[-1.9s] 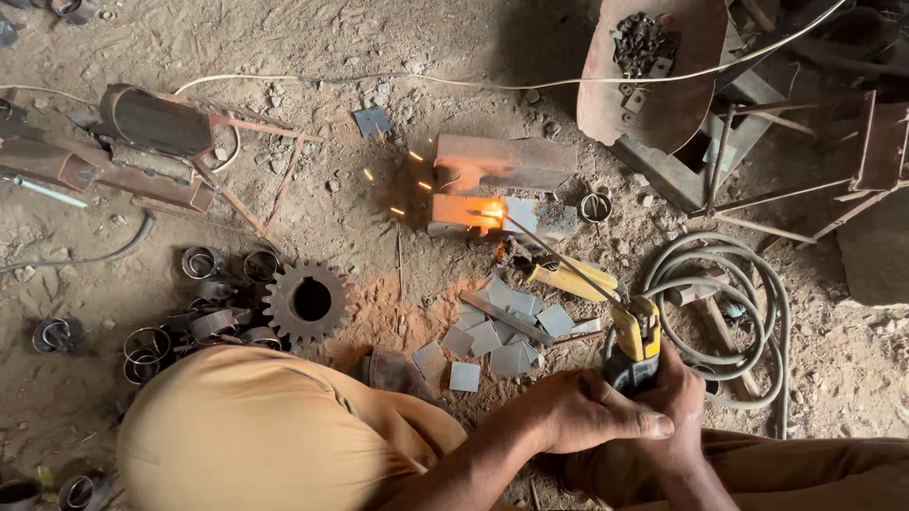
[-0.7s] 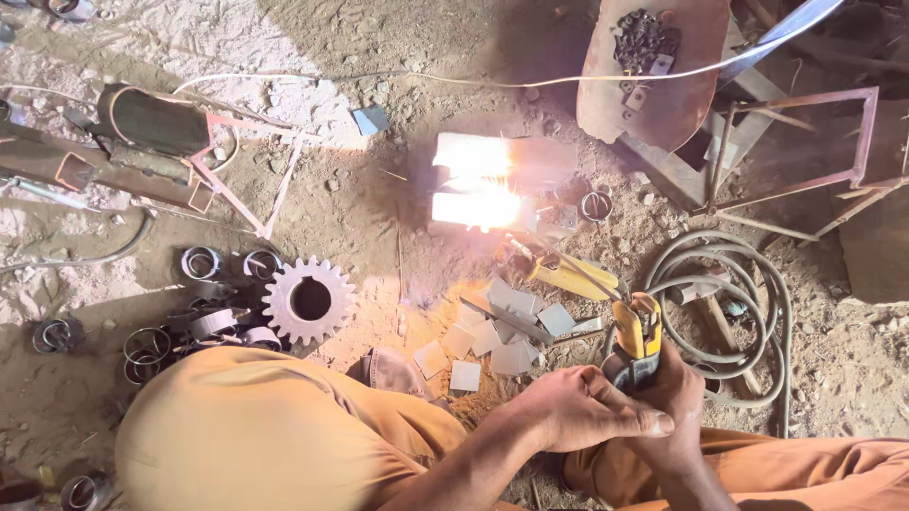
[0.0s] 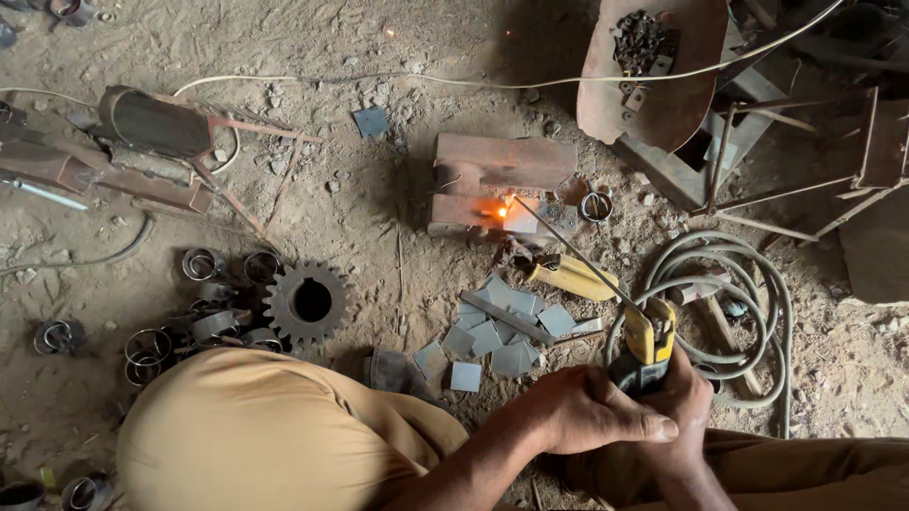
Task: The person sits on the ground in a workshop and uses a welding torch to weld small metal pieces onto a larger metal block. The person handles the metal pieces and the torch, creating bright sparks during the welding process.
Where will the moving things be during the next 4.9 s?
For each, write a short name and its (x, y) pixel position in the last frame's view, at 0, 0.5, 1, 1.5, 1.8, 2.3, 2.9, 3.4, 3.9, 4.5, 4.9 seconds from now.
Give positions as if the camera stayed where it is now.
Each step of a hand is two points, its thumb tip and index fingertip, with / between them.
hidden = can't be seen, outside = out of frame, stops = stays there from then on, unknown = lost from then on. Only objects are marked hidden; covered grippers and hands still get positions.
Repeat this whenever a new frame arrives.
yellow and black welding electrode holder with rod: (643, 346) (640, 346) (640, 347) (644, 346) (649, 349) (659, 373) stops
left hand: (663, 435)/(646, 426) (664, 434)/(650, 427) (662, 437)/(637, 435) (661, 433)/(648, 430) (667, 440)/(646, 431) (682, 476)/(677, 462) (675, 474)/(671, 461) (677, 473)/(666, 459) (677, 478)/(673, 461) (679, 479)/(660, 461) (675, 477)/(671, 467)
right hand: (601, 376)/(641, 353) (591, 378)/(635, 350) (601, 379)/(636, 359) (598, 379)/(636, 355) (601, 380)/(639, 360) (612, 406)/(658, 368) (607, 407)/(652, 367) (607, 403)/(650, 369) (611, 409)/(655, 363) (607, 409)/(652, 366) (604, 409)/(648, 372)

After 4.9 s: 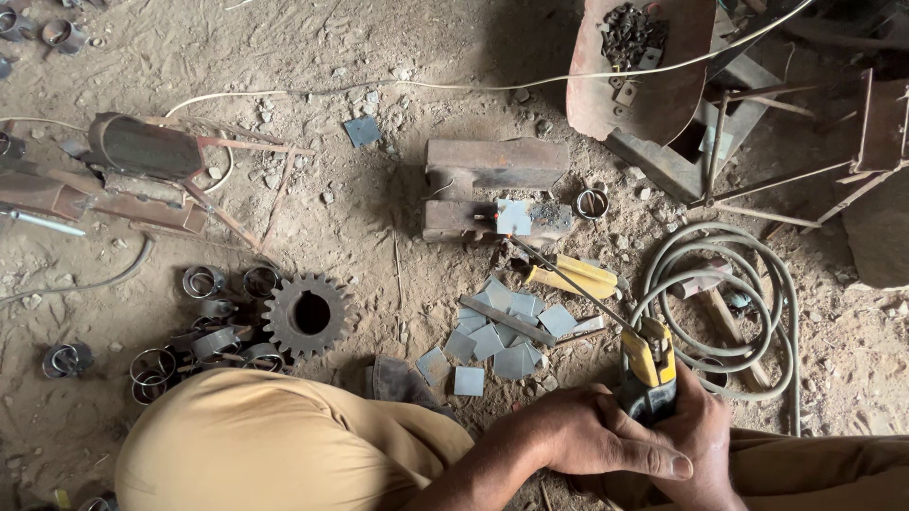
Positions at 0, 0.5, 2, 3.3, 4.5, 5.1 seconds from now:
left hand: (673, 471)/(672, 460) (677, 474)/(668, 420) (676, 478)/(670, 452) (670, 474)/(650, 435) (678, 478)/(657, 440) (675, 477)/(636, 452)

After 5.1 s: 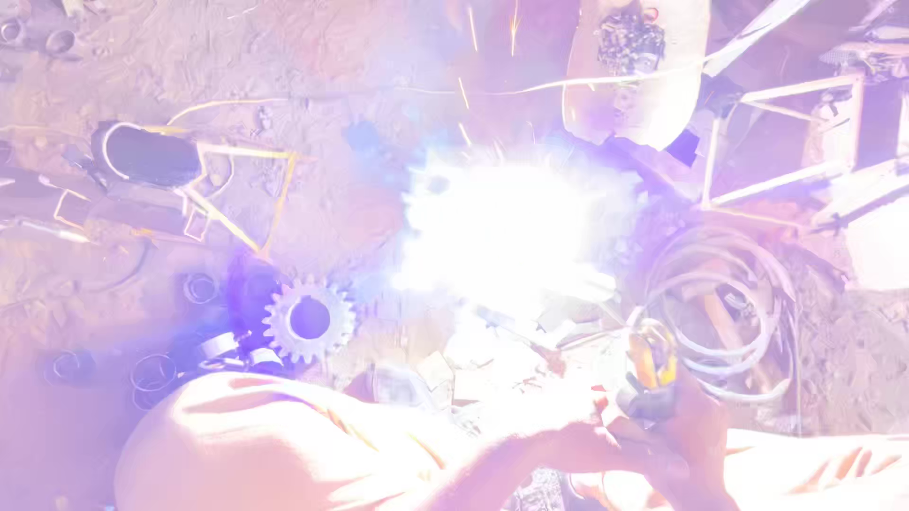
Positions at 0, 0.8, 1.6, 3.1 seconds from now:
left hand: (673, 478)/(635, 454) (669, 471)/(663, 456) (676, 478)/(666, 430) (682, 474)/(663, 454)

